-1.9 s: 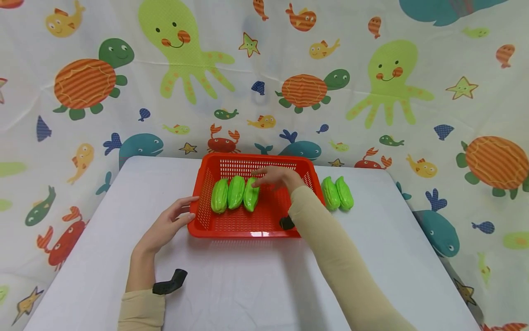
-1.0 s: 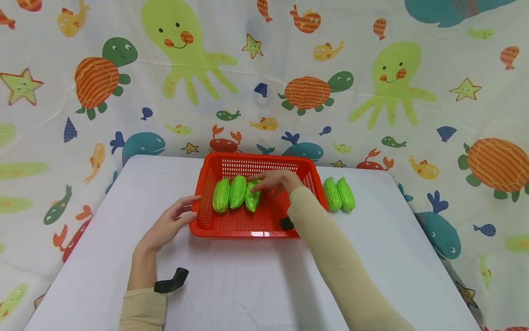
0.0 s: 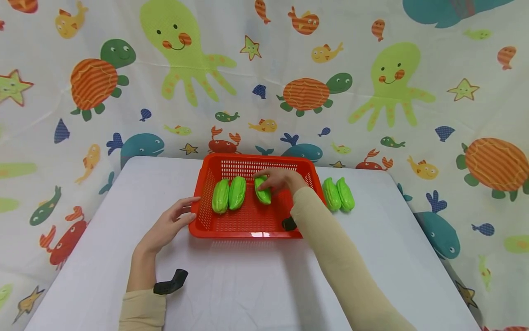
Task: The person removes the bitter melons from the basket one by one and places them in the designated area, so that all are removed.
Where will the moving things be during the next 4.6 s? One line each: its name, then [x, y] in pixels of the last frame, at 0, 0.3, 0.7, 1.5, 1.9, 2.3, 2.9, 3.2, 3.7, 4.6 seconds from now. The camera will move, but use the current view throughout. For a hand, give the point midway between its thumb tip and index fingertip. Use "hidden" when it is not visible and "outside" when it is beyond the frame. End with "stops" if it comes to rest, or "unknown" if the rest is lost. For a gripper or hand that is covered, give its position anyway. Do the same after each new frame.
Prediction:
green bitter melon: [263, 190] [264, 187] [266, 182] [285, 172] [311, 171] [330, 175] [353, 185] [358, 190] [362, 195] [364, 201]
right hand: [250, 184] [251, 180] [252, 174] [277, 160] [307, 160] [329, 163] [351, 173] [355, 179] [359, 183] [359, 190]

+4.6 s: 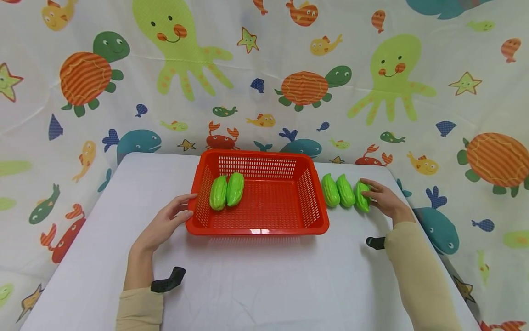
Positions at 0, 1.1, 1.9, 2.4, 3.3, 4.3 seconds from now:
right hand: [358, 186] [355, 184] [373, 165] [368, 144] [357, 138] [336, 126]

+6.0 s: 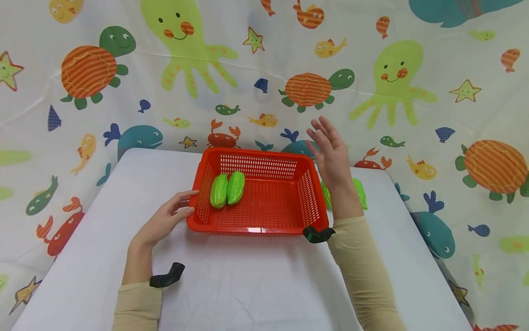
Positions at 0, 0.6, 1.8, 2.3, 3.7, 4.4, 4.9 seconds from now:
right hand: [315, 123] [289, 123] [252, 146] [243, 158] [230, 183] [228, 187] [232, 184]

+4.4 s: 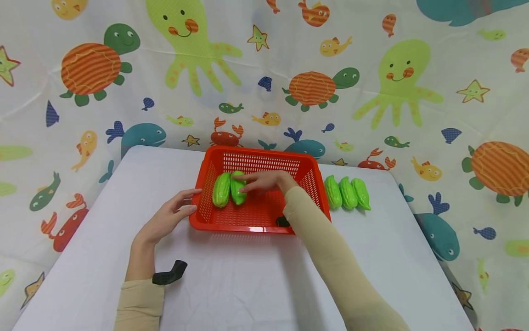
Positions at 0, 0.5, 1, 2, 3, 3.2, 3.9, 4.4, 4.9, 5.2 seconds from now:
green bitter melon: [238, 188] [246, 187] [249, 187] [259, 183] [267, 167] [271, 163] [298, 160] [318, 162] [340, 166] [350, 171]
right hand: [231, 186] [235, 183] [237, 184] [247, 183] [254, 164] [259, 159] [289, 155] [314, 155] [339, 157] [350, 163]

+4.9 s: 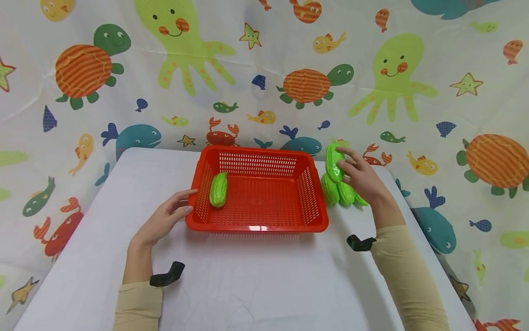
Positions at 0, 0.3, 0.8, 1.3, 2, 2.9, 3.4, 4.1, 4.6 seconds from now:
green bitter melon: [335, 163] [345, 167] [356, 178] [358, 189] [350, 208] [344, 222] [343, 222] stops
right hand: [334, 154] [345, 159] [353, 171] [356, 182] [347, 204] [341, 217] [340, 217] [347, 212] [358, 195]

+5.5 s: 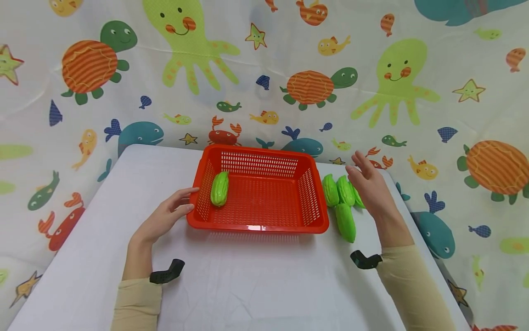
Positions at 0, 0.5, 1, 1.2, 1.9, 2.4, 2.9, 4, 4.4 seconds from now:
right hand: [348, 158] [339, 129] [315, 116] [297, 119] [255, 134] [238, 145] [230, 156] [216, 177] [214, 180]

